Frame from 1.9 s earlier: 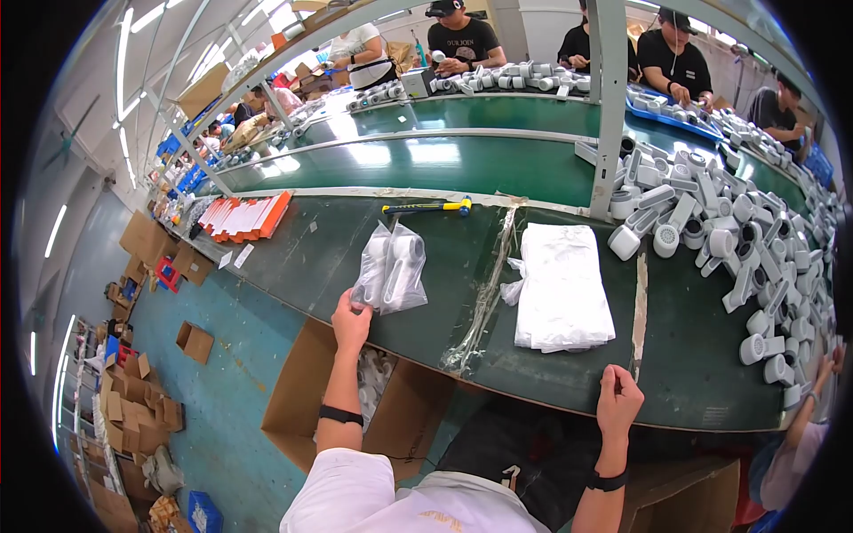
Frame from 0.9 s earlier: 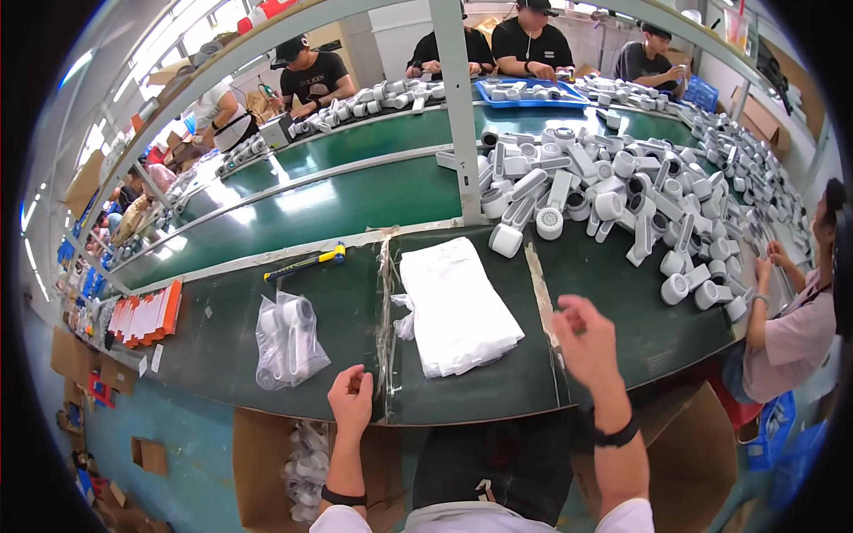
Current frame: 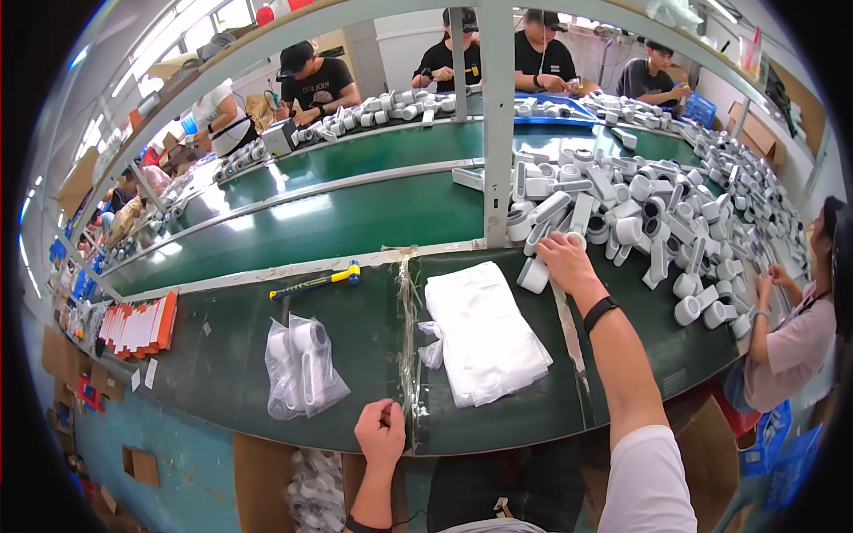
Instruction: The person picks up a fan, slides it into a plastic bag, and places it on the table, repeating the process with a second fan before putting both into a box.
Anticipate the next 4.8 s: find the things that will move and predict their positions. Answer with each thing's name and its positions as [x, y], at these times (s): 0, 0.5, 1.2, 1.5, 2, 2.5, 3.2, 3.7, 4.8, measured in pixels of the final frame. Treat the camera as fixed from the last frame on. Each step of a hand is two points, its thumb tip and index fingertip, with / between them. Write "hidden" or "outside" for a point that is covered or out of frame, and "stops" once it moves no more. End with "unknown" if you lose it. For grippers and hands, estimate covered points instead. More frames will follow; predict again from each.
white handheld fan: [537, 269] [597, 251] [607, 392] [584, 394] [581, 391] [560, 401] [564, 380] [557, 385] [538, 338]
left hand: [395, 405]/[390, 402] [394, 397]/[389, 393] [492, 368]/[486, 361] [494, 367]/[488, 359] [490, 350]/[485, 346] [491, 360]/[486, 352] [491, 357]/[485, 341] [492, 340]/[487, 336] [478, 331]/[478, 331]
right hand: [547, 257]/[540, 249] [585, 266]/[586, 250] [595, 403]/[593, 385] [568, 410]/[571, 388] [562, 407]/[565, 385] [551, 418]/[554, 388] [539, 396]/[548, 379] [543, 401]/[549, 378] [504, 378]/[542, 339]

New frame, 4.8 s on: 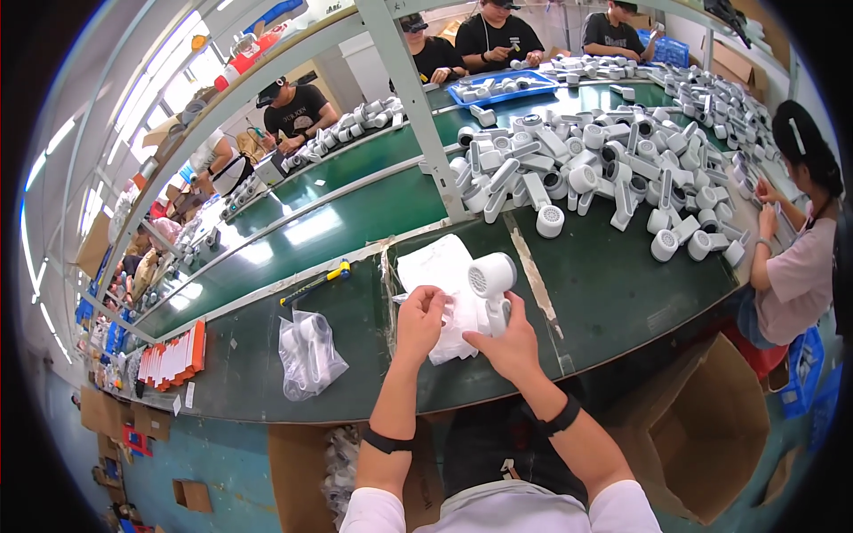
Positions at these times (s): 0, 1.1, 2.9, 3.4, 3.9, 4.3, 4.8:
white handheld fan: [494, 293] [517, 300] [484, 292] [482, 299] [474, 293] [490, 286] [460, 295]
clear plastic bag: [446, 298] [449, 296] [455, 291] [453, 289] [449, 275] [488, 293] [460, 295]
left hand: [444, 296]/[447, 297] [435, 278]/[437, 280] [467, 308]/[473, 301] [469, 308]/[474, 300] [474, 314]/[479, 309] [489, 343]/[491, 330] [435, 322]/[439, 304]
right hand: [471, 334]/[505, 295] [508, 328]/[522, 304] [490, 319]/[510, 276] [484, 317]/[508, 268] [484, 314]/[502, 282] [494, 311]/[503, 281] [478, 302]/[467, 292]

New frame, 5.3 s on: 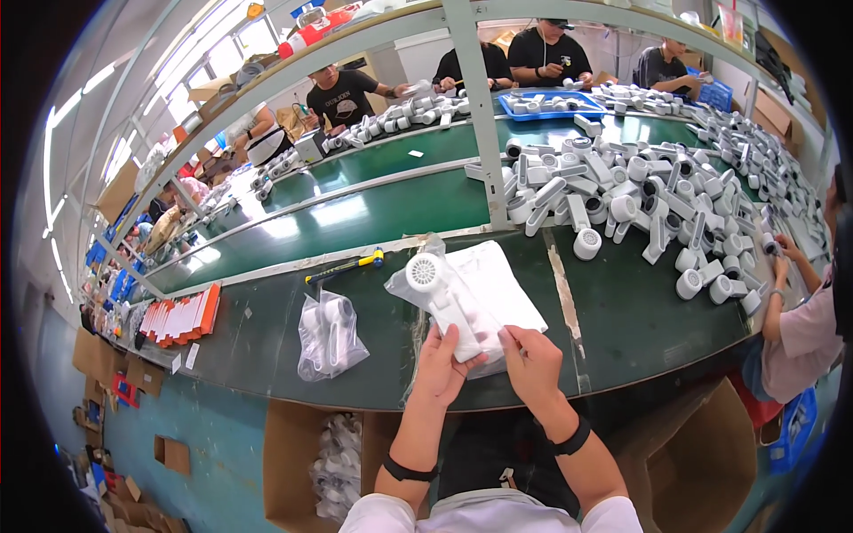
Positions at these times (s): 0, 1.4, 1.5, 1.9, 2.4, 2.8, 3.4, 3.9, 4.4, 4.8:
white handheld fan: [441, 301] [428, 307] [425, 307] [314, 318] [293, 342] [304, 334] stops
white handheld fan: [582, 229] [582, 229] [582, 229] [582, 229] [582, 229] [582, 229] [582, 229] [583, 212] [605, 239] [609, 322]
clear plastic bag: [444, 304] [429, 311] [424, 309] [316, 320] [295, 343] [304, 334] stops
left hand: [453, 327]/[457, 311] [434, 317]/[447, 307] [426, 319]/[438, 311] [325, 349]/[322, 345] [300, 363]/[286, 362] [334, 349]/[322, 342] [495, 377]/[497, 361] [494, 378]/[493, 365] [490, 367]/[493, 361] [480, 338]/[481, 334]
right hand: [504, 335]/[507, 328] [479, 346]/[487, 350] [484, 349]/[491, 352] [532, 364]/[536, 368] [541, 369]/[544, 375] [535, 369]/[538, 373] [588, 260]/[602, 245] [577, 229]/[590, 208] [601, 250]/[618, 224] [606, 378]/[625, 322]

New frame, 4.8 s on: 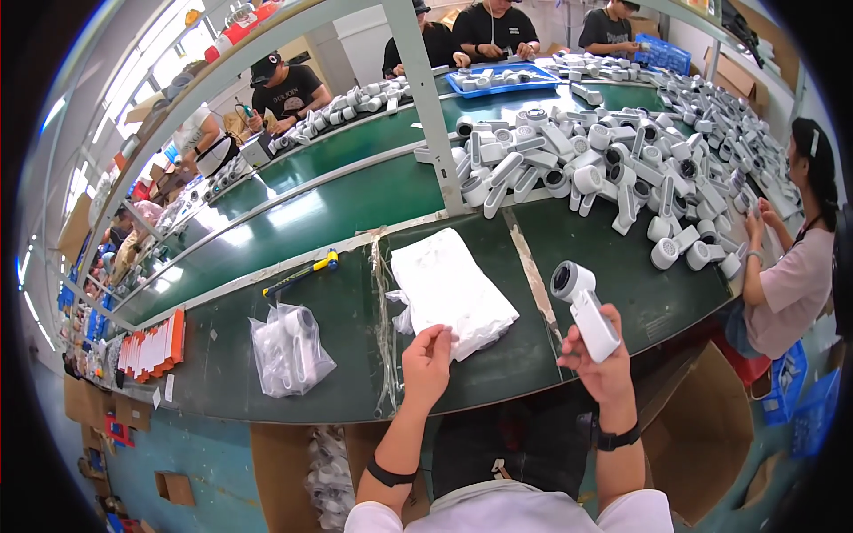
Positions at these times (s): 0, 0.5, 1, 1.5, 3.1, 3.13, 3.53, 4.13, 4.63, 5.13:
white handheld fan: [584, 306] [535, 311] [538, 276] [549, 319] [485, 321] [482, 322] [459, 329] [316, 335] [243, 374] [250, 358]
clear plastic bag: [450, 296] [450, 298] [448, 297] [456, 301] [486, 330] [485, 331] [469, 334] [327, 333] [245, 373] [250, 358]
left hand: [446, 335]/[447, 331] [474, 331]/[469, 327] [467, 329]/[465, 323] [464, 314]/[468, 315] [480, 348]/[484, 327] [482, 349]/[487, 328] [477, 350]/[482, 326] [353, 366]/[338, 352] [261, 393]/[247, 393] [254, 392]/[241, 383]
right hand: [587, 364]/[601, 303] [529, 372]/[548, 310] [505, 323]/[515, 303] [537, 351]/[542, 338] [512, 334]/[496, 328] [510, 336]/[495, 329] [499, 329]/[503, 327] [500, 367]/[502, 366] [509, 361]/[510, 363] [505, 366]/[508, 368]

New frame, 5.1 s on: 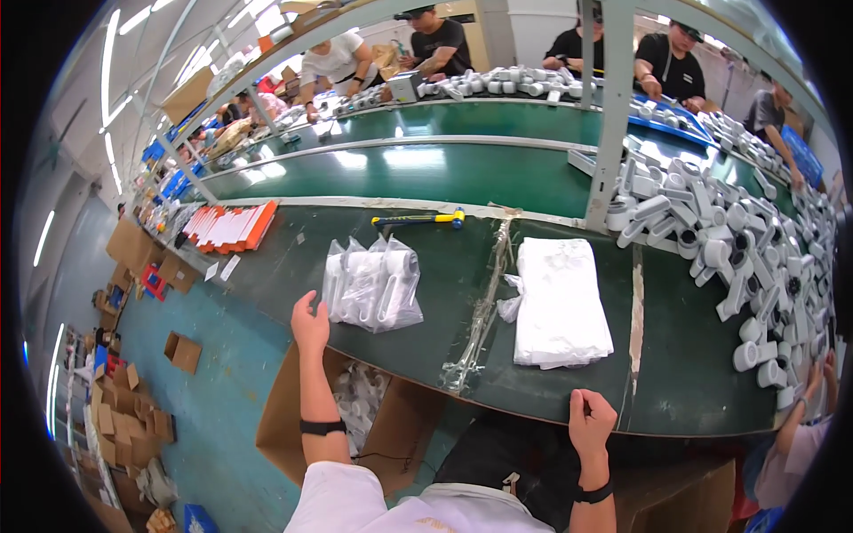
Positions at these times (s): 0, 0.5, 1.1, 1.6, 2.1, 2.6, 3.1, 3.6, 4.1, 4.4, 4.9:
white handheld fan: [753, 354] [753, 354] [745, 355] [692, 355] [680, 355] [635, 361] [621, 339] [618, 344] [625, 351] [627, 357] [640, 356]
left hand: [323, 307]/[314, 293] [465, 337]/[465, 331] [460, 333]/[462, 333] [524, 346]/[526, 334] [556, 348]/[556, 342] [561, 332]/[561, 327] [556, 328]/[557, 317] [552, 317]/[557, 304] [574, 331]/[572, 327] [577, 346]/[576, 343] [571, 345]/[570, 344]
right hand: [576, 391]/[577, 394] [626, 386]/[630, 378] [723, 353]/[743, 354] [704, 382]/[709, 350] [682, 386]/[694, 364] [598, 382]/[606, 377] [585, 357]/[592, 355] [585, 363]/[592, 361] [585, 366]/[590, 367] [583, 363]/[595, 366] [599, 362]/[609, 366]

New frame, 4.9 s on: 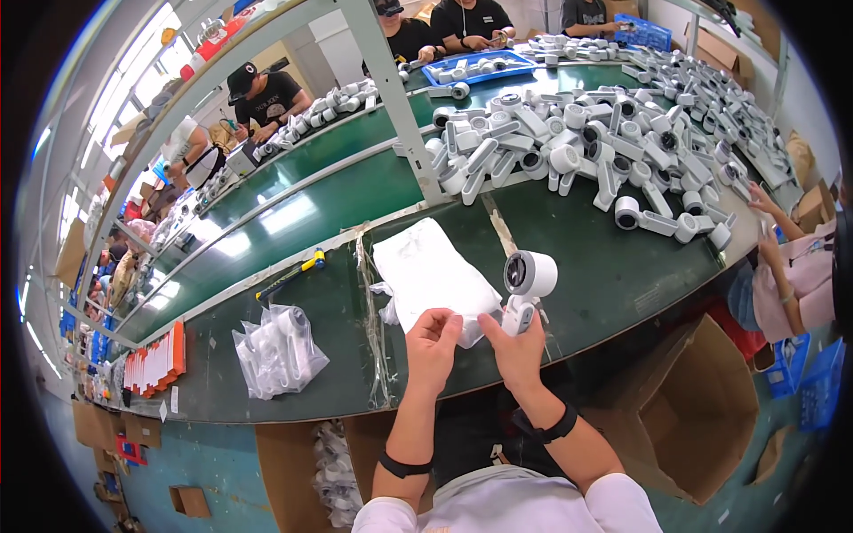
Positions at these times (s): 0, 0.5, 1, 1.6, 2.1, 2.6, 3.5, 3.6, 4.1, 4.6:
white handheld fan: [525, 290] [541, 306] [482, 357] [485, 309] [488, 298] [529, 280] [412, 291] [404, 295] stops
clear plastic bag: [436, 285] [442, 290] [436, 282] [471, 288] [472, 303] [532, 283] [421, 294] [415, 296] stops
left hand: [455, 316]/[455, 315] [445, 307]/[446, 304] [460, 312]/[462, 311] [489, 335]/[488, 328] [505, 338]/[506, 332] [494, 337]/[491, 318] [420, 319]/[430, 305] [411, 324]/[418, 306] [415, 321]/[411, 298] [415, 320]/[412, 296]
right hand: [493, 315]/[506, 314] [522, 332]/[525, 330] [500, 373]/[485, 329] [490, 329]/[505, 297] [505, 327]/[507, 281] [537, 301]/[541, 280] [507, 338]/[502, 321] [505, 336]/[501, 319] [455, 337]/[462, 329] [452, 345]/[466, 345]

